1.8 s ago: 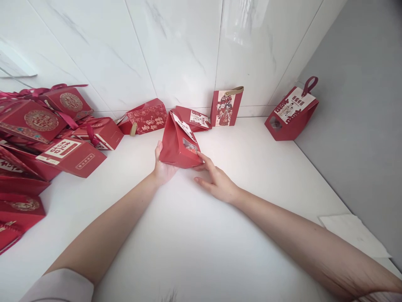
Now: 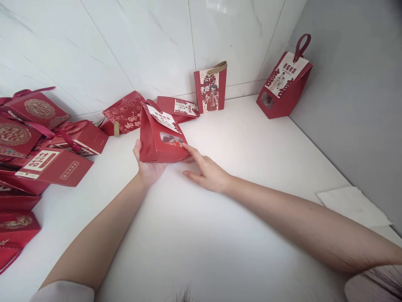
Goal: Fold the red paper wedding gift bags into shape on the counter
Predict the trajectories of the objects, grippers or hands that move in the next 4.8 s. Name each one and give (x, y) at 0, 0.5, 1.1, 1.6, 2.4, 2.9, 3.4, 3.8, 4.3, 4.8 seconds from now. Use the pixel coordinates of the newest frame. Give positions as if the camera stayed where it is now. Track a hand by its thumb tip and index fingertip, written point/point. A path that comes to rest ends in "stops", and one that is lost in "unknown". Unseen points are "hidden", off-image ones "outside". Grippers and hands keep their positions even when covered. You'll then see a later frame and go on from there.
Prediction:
red gift bag with window and loop handle: (161, 136) (147, 140) (159, 141) (154, 138) (176, 145) (176, 143) (176, 141) stops
left hand: (136, 135)/(165, 129) (128, 139)/(159, 132) (139, 137)/(168, 131) (130, 147)/(150, 131) (156, 155)/(183, 146) (154, 152)/(183, 142) (153, 146)/(178, 136) stops
right hand: (186, 173)/(181, 143) (186, 171)/(186, 138) (186, 169)/(185, 140) (189, 161)/(188, 134) (190, 155)/(192, 134) (191, 152)/(193, 134) stops

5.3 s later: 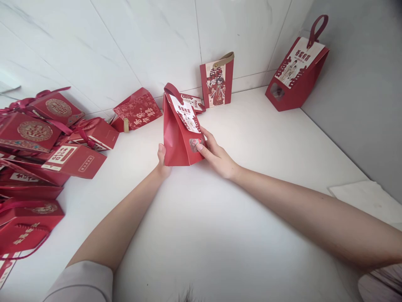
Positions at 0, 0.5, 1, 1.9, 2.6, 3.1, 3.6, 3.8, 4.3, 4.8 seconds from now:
red gift bag with window and loop handle: (182, 133) (180, 133) (188, 128) (183, 135) (185, 140) (189, 139) stops
left hand: (158, 142)/(186, 135) (157, 141)/(179, 128) (164, 136)/(172, 127) (183, 159)/(180, 138) (177, 153)/(185, 143) (174, 147)/(181, 137) (163, 150)/(183, 143) (169, 151)/(184, 142) (170, 147)/(183, 139) (168, 143)/(184, 138)
right hand: (196, 144)/(199, 126) (195, 146)/(200, 125) (196, 145)/(194, 127) (205, 147)/(208, 116) (199, 150)/(200, 126) (199, 142)/(199, 137) stops

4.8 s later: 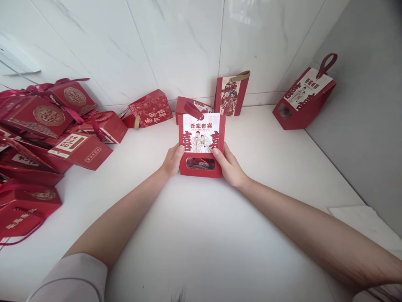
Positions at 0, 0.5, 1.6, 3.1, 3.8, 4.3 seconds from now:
left hand: (180, 144)/(194, 142) (180, 145)/(194, 142) (195, 164)/(198, 152) (204, 172)/(194, 130) (191, 165)/(204, 136) (190, 158)/(201, 131)
right hand: (212, 147)/(209, 141) (212, 148)/(208, 142) (214, 150)/(208, 145) (212, 154)/(203, 143) (199, 169)/(206, 133) (201, 163)/(205, 134)

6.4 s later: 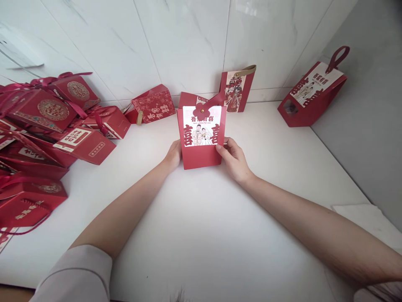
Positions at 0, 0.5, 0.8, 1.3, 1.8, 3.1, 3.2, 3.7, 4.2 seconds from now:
red gift bag with window and loop handle: (202, 137) (201, 137) (200, 137) (195, 142) (205, 147) (207, 142) stops
right hand: (217, 144)/(215, 144) (216, 143)/(215, 145) (216, 143)/(215, 146) (212, 148)/(213, 149) (216, 146)/(221, 138) (212, 146)/(212, 138) (212, 145)/(213, 137) stops

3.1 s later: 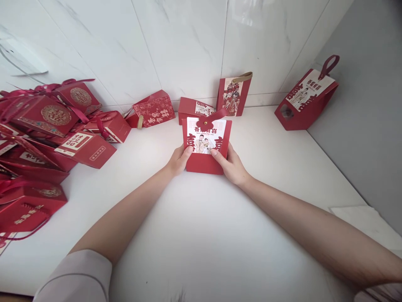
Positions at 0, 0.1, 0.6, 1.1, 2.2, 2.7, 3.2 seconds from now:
red gift bag with window and loop handle: (206, 145) (206, 145) (206, 144) (206, 144) (200, 139) (201, 138) (194, 145)
left hand: (191, 146)/(200, 142) (191, 146)/(201, 142) (191, 145)/(201, 143) (191, 145)/(201, 141) (180, 136)/(195, 135) unknown
right hand: (211, 149)/(212, 142) (211, 149)/(212, 140) (211, 149)/(212, 139) (212, 149)/(212, 138) (213, 153)/(210, 139) (202, 167)/(208, 136) (199, 173)/(201, 146)

